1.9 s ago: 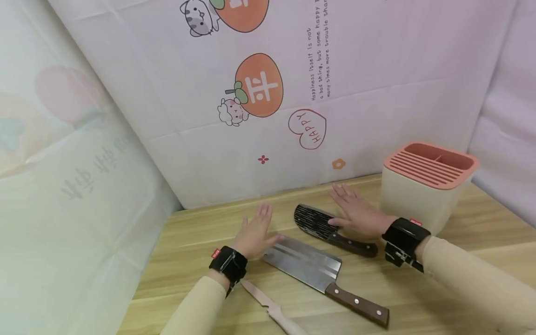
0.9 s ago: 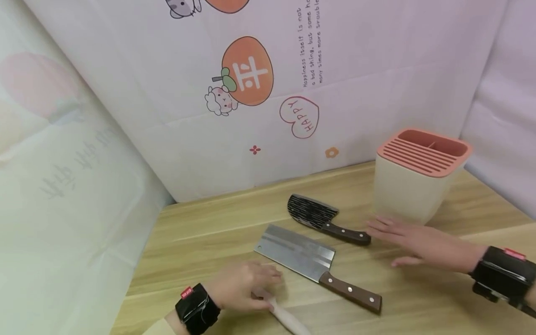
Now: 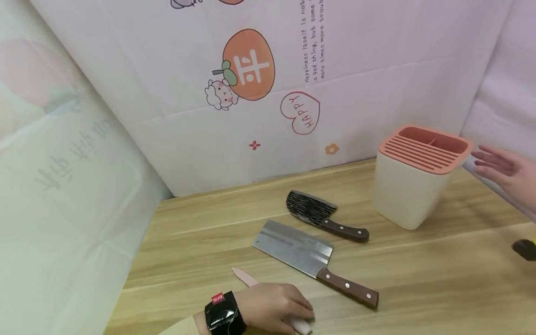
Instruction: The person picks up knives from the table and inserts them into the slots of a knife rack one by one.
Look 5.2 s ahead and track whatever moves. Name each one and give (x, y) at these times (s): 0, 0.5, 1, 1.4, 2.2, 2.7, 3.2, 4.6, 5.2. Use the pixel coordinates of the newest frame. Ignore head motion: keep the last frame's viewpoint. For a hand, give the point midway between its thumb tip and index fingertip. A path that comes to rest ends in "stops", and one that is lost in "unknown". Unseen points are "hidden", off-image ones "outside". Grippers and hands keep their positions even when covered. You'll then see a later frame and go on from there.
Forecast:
small pink knife: (271, 300) (271, 298) (274, 292) (276, 271) (365, 144) (432, 101) (451, 132) (455, 142) (454, 151)
left hand: (311, 326) (305, 323) (304, 316) (305, 289) (374, 144) (438, 88) (462, 109) (468, 139) (388, 204)
right hand: (480, 157) (456, 157) (453, 157) (452, 158) (454, 160) stops

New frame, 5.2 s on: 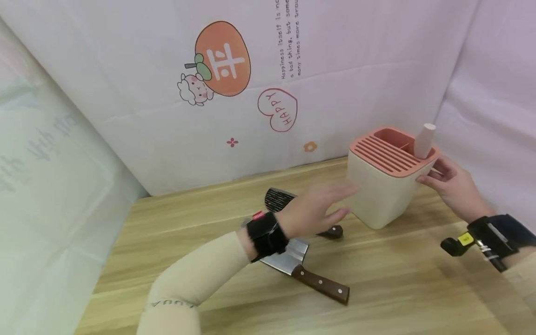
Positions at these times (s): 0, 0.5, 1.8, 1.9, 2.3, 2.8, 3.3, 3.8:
steel cleaver with wooden handle: (291, 263) (291, 263) (291, 253) (291, 253) (292, 247) (299, 230) (309, 215) (320, 166)
left hand: (360, 202) (323, 281) (335, 290) (335, 289) (333, 273) (333, 243) (319, 203) (306, 137)

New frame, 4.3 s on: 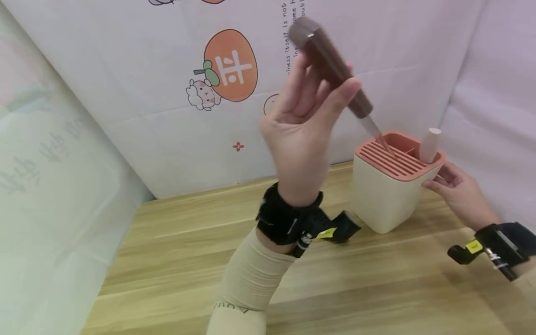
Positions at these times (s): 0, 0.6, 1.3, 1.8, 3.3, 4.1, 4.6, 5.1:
steel cleaver with wooden handle: (360, 107) hidden (419, 95) (410, 123) (402, 125) stops
black textured cleaver: hidden (289, 205) (289, 205) (289, 205) (289, 205) (306, 213) stops
left hand: (339, 68) (403, 67) (436, 37) (422, 110) (396, 186) (346, 240) (340, 235) (340, 230)

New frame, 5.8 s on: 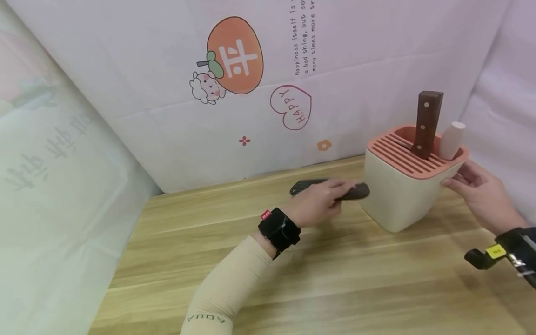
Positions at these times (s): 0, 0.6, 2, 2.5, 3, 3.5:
black textured cleaver: (322, 189) (325, 148) (409, 108) (420, 100) (435, 95) (409, 134)
left hand: (354, 192) (338, 136) (414, 65) (426, 48) (450, 42) (419, 118)

